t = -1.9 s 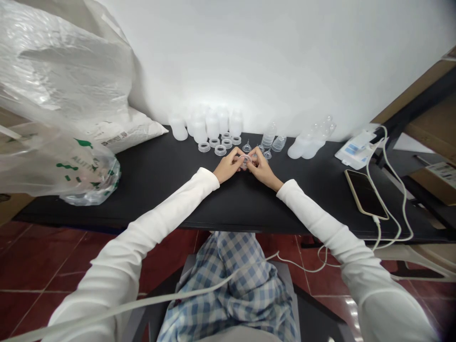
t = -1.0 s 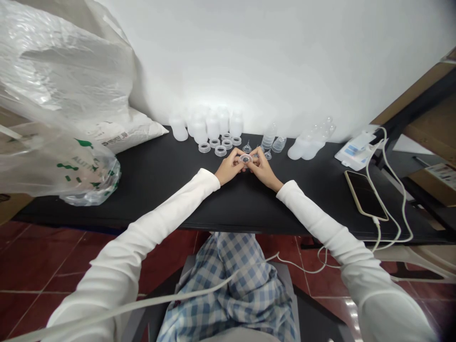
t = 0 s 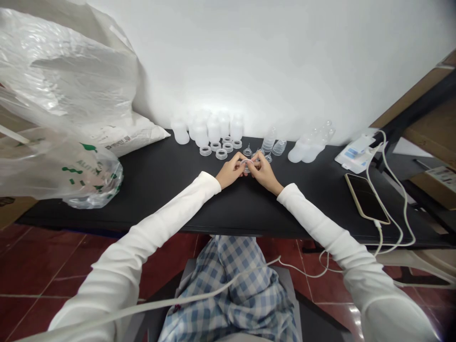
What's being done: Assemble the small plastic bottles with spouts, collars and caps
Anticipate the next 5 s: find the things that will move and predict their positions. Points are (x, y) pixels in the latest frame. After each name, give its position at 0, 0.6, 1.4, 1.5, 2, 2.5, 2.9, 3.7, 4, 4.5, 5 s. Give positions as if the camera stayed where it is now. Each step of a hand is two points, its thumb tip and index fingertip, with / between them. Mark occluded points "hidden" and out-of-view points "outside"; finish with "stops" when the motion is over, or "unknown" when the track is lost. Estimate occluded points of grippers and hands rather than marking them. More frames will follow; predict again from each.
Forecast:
white screw collar: (247, 165) (245, 161) (243, 163) (244, 162) (251, 155) (247, 161) (246, 160) (245, 163) (245, 163) (252, 162) (250, 161)
clear silicone spout: (247, 165) (248, 158) (247, 162) (248, 161) (256, 155) (253, 161) (253, 160) (252, 163) (252, 163) (257, 161) (257, 162)
frosted plastic bottle: (180, 131) (180, 131) (180, 129) (180, 128) (233, 155) (229, 161) (227, 162) (226, 163) (227, 163) (234, 162) (233, 161)
left hand: (250, 164)/(246, 164) (244, 161)/(246, 152) (189, 140)/(176, 130) (188, 139)/(175, 132) (225, 158)/(230, 144) (230, 161)/(230, 155) (227, 153)/(227, 158) (226, 146)/(227, 163) (228, 147)/(228, 163) (236, 170)/(235, 154) (235, 169)/(235, 152)
right hand: (246, 160)/(253, 164) (248, 161)/(250, 156) (248, 167)/(246, 164) (250, 166)/(246, 161) (256, 159)/(252, 150) (254, 162)/(252, 164) (251, 163)/(249, 157) (254, 168)/(247, 170) (253, 167)/(246, 165) (256, 160)/(255, 163) (248, 169)/(248, 153)

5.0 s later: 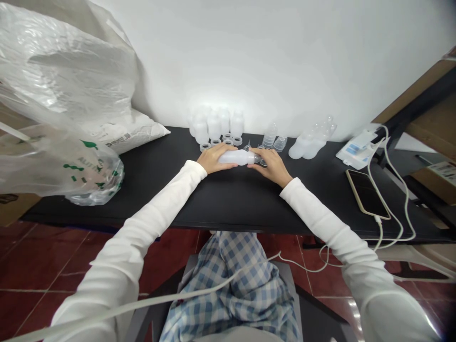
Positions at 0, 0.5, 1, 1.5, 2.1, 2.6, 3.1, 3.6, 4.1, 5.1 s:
white screw collar: (251, 158) (256, 156) (257, 157) (252, 150) (251, 151) (252, 153) (253, 156) (264, 161) (261, 158) (324, 140)
frosted plastic bottle: (233, 158) (239, 157) (241, 156) (234, 154) (234, 154) (234, 156) (235, 157) (247, 160) (243, 159) (311, 155)
clear dome cap: (280, 143) (280, 143) (280, 143) (280, 143) (283, 143) (265, 153) (264, 157) (270, 161) (268, 156) (331, 132)
left hand: (236, 166)/(236, 149) (240, 164)/(240, 148) (237, 160)/(242, 151) (238, 161)/(233, 146) (237, 161)/(232, 146) (237, 163)/(233, 148) (239, 164)/(237, 151) (245, 169)/(245, 155) (245, 167)/(242, 151) (219, 150)/(211, 139)
right hand: (249, 166)/(248, 150) (254, 160)/(254, 153) (257, 153)/(255, 162) (282, 142)/(282, 131) (281, 139)/(285, 130) (257, 156)/(259, 146) (255, 161)/(260, 154) (269, 143)/(266, 163) (265, 145)/(267, 156) (319, 135)/(328, 124)

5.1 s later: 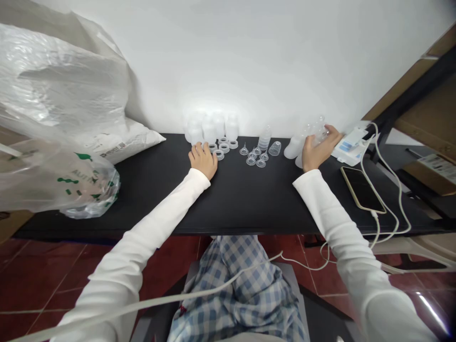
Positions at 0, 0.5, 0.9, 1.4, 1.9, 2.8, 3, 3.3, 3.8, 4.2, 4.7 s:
white screw collar: (202, 153) (212, 154) (221, 155) (234, 157) (238, 159) (245, 160) (244, 160) (243, 159) (243, 160) (243, 159) (242, 162)
clear silicone spout: (261, 162) (261, 162) (261, 163) (262, 157) (243, 161) (244, 161) (244, 161) stops
left hand: (216, 154)/(207, 144) (206, 161)/(203, 150) (207, 158)/(205, 154) (232, 152)/(230, 154) (234, 154)/(240, 154) (246, 165)/(238, 157) (247, 163)/(237, 159) (244, 162)/(237, 159) stops
right hand: (312, 135)/(320, 124) (303, 137)/(311, 126) (257, 164)/(256, 163) (261, 160)/(258, 157) (245, 165)/(239, 161) (241, 164)/(245, 159) (240, 162)/(246, 159) (240, 160)/(245, 159) (241, 159)/(246, 161) stops

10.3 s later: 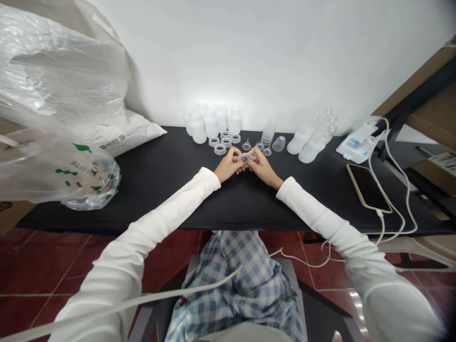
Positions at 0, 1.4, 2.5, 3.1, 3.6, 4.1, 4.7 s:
white screw collar: (244, 158) (249, 156) (242, 153) (250, 148) (249, 152) (248, 156) (246, 154)
clear silicone spout: (244, 159) (252, 151) (245, 152) (255, 149) (255, 152) (254, 155) (252, 154)
frosted plastic bottle: (198, 130) (198, 130) (195, 128) (230, 147) (229, 155) stops
left hand: (249, 161)/(238, 156) (218, 147)/(212, 135) (202, 139)/(190, 131) (221, 158)/(226, 139) (226, 151)/(224, 153) (224, 137)/(227, 154) (222, 136)/(223, 151)
right hand: (243, 157)/(248, 158) (253, 147)/(256, 156) (247, 155)/(244, 150) (253, 152)/(254, 148) (255, 154)/(251, 154) (257, 155)/(250, 161) (254, 157)/(249, 158)

